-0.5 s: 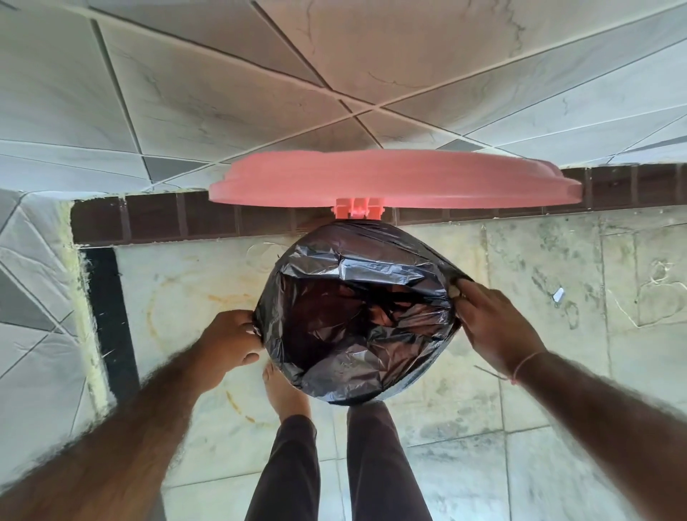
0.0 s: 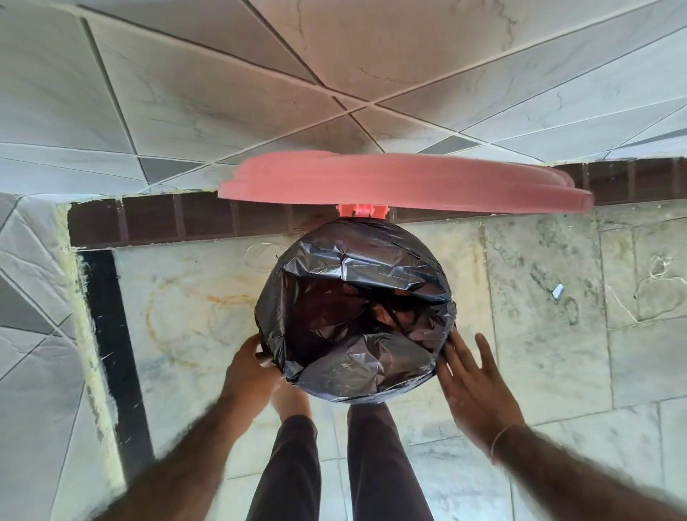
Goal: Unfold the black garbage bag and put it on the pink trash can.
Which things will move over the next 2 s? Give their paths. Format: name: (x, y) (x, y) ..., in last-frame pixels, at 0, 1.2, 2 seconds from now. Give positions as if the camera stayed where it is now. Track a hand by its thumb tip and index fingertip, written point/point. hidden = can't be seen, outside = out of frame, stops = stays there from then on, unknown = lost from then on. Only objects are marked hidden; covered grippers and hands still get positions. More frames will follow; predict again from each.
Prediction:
left hand: (292, 371)/(277, 338) (359, 294)/(357, 286) (229, 204)/(245, 209)
right hand: (462, 384)/(440, 346) (393, 286)/(394, 282) (509, 239)/(498, 238)

